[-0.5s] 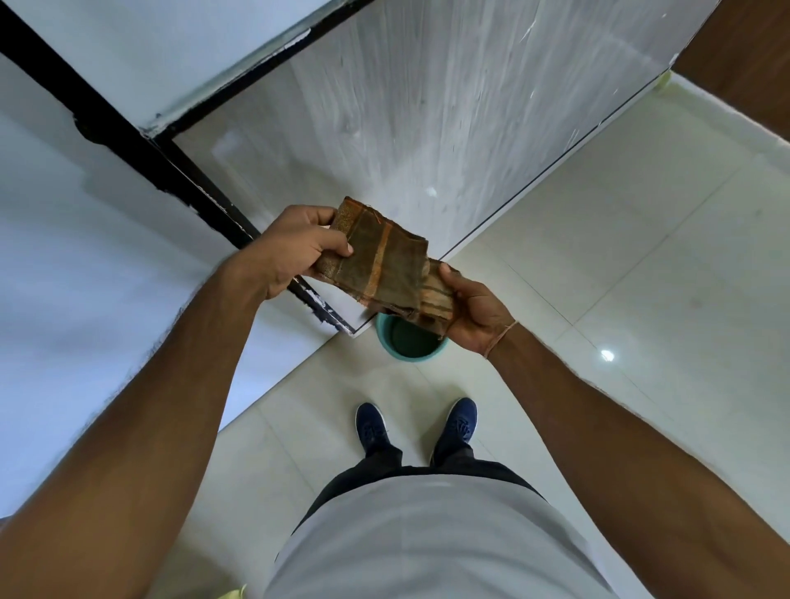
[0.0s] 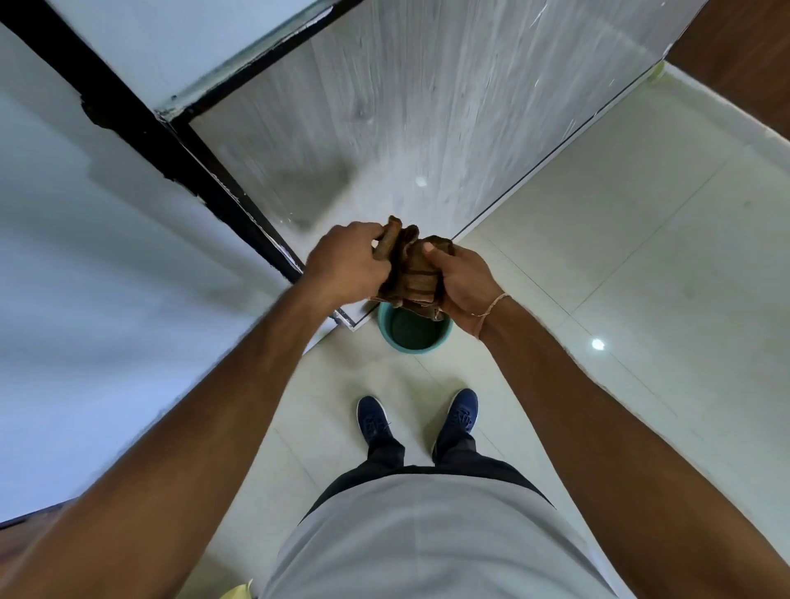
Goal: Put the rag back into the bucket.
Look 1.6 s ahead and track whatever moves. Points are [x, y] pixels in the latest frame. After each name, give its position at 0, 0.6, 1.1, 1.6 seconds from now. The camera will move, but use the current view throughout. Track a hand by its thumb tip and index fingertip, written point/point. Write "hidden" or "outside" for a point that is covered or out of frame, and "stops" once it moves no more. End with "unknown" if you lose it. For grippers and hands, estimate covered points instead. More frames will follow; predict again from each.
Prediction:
brown striped rag: [411, 269] [396, 260] [421, 303] [405, 319]
left hand: [378, 262]/[386, 256] [370, 237]/[375, 255] [388, 300]/[382, 300] [397, 333]/[387, 319]
right hand: [425, 250]/[414, 255] [422, 270]/[403, 256] [429, 300]/[432, 291] [407, 319]/[411, 314]

